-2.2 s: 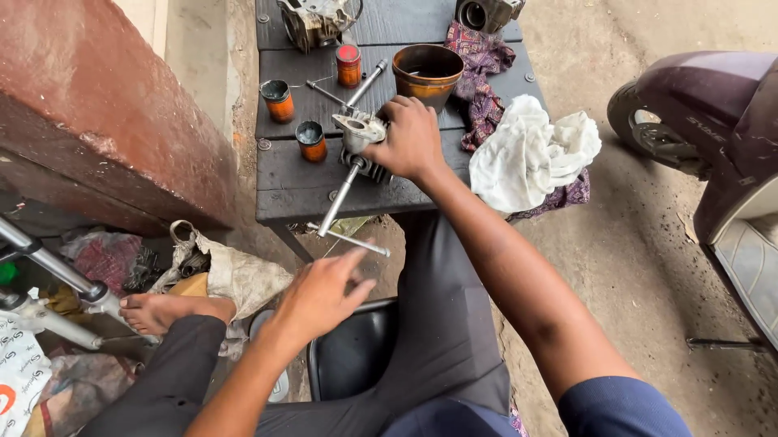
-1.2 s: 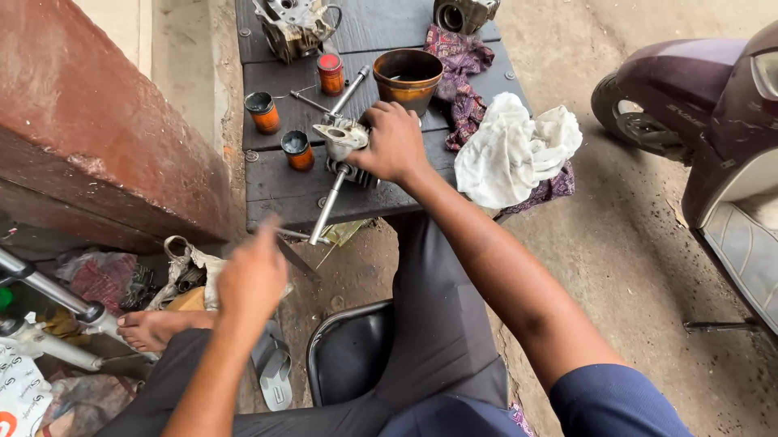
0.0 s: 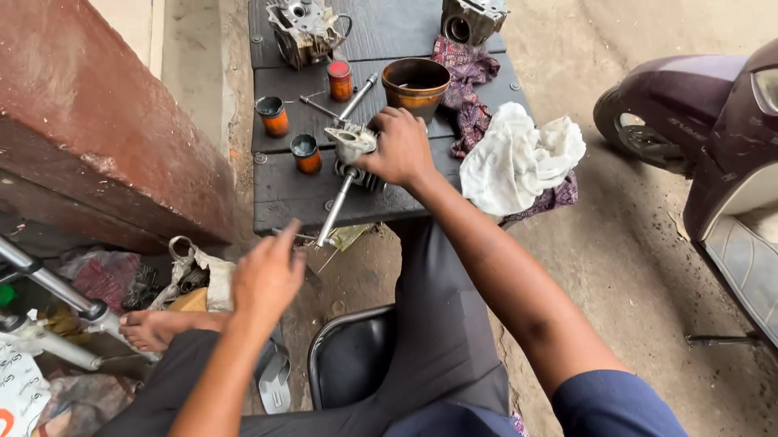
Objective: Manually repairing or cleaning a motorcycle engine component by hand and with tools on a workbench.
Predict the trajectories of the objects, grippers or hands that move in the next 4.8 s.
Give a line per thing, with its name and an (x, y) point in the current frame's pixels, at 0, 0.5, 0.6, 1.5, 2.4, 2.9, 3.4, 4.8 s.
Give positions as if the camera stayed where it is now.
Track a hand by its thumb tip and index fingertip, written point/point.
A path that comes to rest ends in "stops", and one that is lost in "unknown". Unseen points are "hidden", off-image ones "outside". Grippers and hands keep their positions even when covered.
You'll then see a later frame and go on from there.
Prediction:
finned metal cylinder head with intake flange: (357, 154) (336, 159) (334, 158) (336, 156) (342, 158) (345, 162) (341, 153) (366, 140)
steel sliding T-handle wrench: (334, 211) (328, 218) (329, 219) (332, 218) (338, 212) (338, 229) (325, 214) (333, 200)
left hand: (294, 254)/(291, 219) (338, 236)/(320, 218) (341, 238)/(323, 221) (324, 225)/(341, 241) (328, 221)/(351, 241) (309, 238)/(348, 244) (321, 221)/(328, 227) (303, 232)/(300, 201)
right hand: (353, 158)/(374, 128) (337, 167)/(348, 117) (345, 170)/(346, 115) (324, 170)/(340, 120) (331, 173)/(342, 112) (331, 164)/(345, 104) (329, 172)/(355, 114) (347, 148)/(379, 119)

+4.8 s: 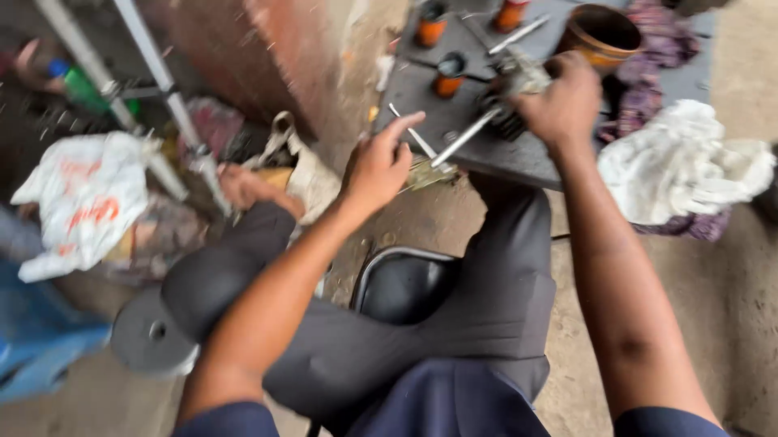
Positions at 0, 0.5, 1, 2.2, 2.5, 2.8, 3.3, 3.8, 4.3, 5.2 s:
finned metal cylinder head with intake flange: (517, 93) (508, 105) (507, 102) (507, 99) (502, 101) (501, 103) (501, 100) (499, 99) (511, 95) (499, 105)
steel sliding T-handle wrench: (462, 140) (456, 148) (458, 148) (454, 145) (454, 149) (457, 149) (448, 147) (450, 146) (460, 142) (448, 150)
left hand: (419, 157)/(429, 125) (429, 221)/(436, 197) (432, 198)/(441, 158) (407, 206)/(401, 164) (401, 181)/(412, 143) (421, 174)/(436, 132) (403, 193)/(398, 156) (450, 240)/(461, 212) (413, 154)/(421, 117) (438, 226)/(447, 204)
right hand: (495, 93)/(542, 77) (499, 96)/(541, 82) (491, 94)/(534, 93) (497, 93)/(534, 85) (495, 95)/(530, 90) (497, 100)/(532, 92) (496, 98)/(528, 86) (489, 99)/(532, 83) (489, 101)/(540, 83) (496, 104)/(531, 92)

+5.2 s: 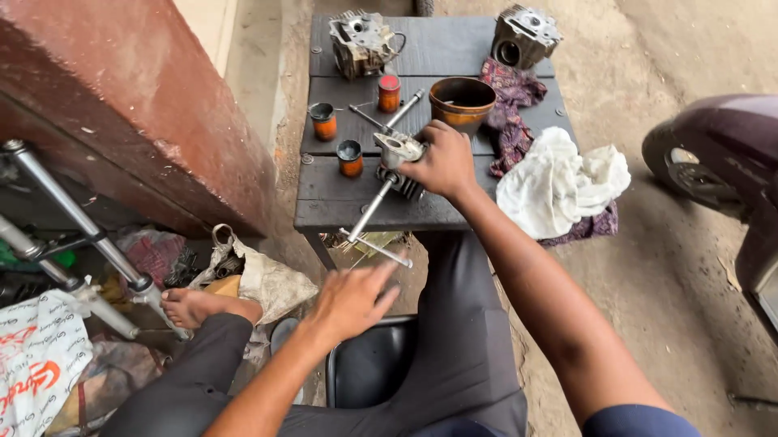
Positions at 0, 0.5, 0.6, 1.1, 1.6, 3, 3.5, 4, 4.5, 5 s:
left hand: (383, 280)/(385, 258) (351, 259)/(349, 230) (344, 266)/(337, 235) (389, 281)/(398, 245) (334, 234)/(334, 198) (368, 252)/(364, 208) (352, 241)/(357, 207) (349, 266)/(339, 232) (399, 286)/(409, 251) (325, 228)/(330, 200)

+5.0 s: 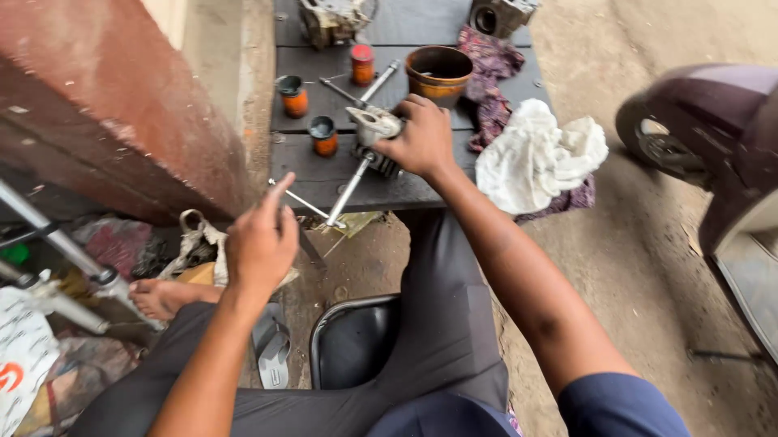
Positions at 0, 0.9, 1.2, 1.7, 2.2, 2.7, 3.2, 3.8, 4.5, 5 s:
left hand: (299, 211)/(302, 182) (360, 267)/(360, 238) (311, 250)/(306, 216) (372, 288)/(366, 246) (335, 237)/(337, 202) (326, 250)/(326, 227) (369, 269)/(373, 228) (307, 256)/(302, 209) (307, 233)/(301, 216) (365, 224)/(348, 205)
right hand: (373, 146)/(398, 121) (374, 141)/(398, 121) (378, 143)/(399, 122) (371, 137)/(397, 120) (374, 144)/(401, 123) (377, 143)/(397, 122) (363, 147)/(396, 118) (377, 138)/(398, 117) (373, 140)/(395, 122) (361, 148)/(391, 92)

